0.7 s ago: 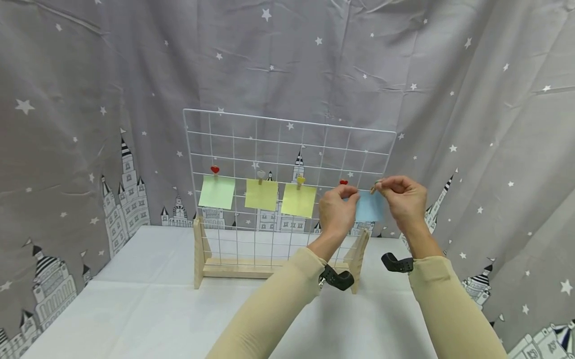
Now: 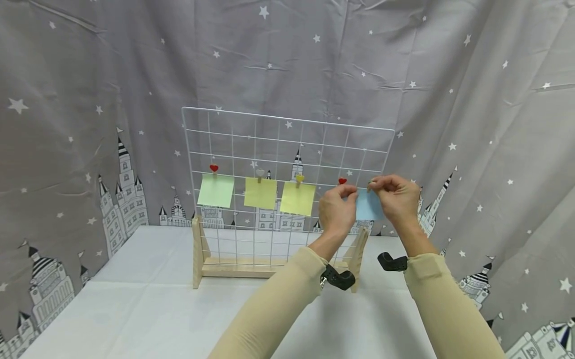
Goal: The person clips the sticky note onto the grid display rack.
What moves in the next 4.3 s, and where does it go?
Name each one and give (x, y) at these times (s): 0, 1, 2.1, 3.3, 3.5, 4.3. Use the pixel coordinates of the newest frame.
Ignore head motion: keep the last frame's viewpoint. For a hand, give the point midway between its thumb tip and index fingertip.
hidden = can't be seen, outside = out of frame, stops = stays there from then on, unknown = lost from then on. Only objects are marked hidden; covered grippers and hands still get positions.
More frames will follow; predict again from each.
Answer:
left hand: (346, 191) (344, 191) (341, 197) (315, 221) (312, 223) (282, 232)
right hand: (361, 185) (362, 187) (360, 182) (342, 211) (341, 213) (338, 232)

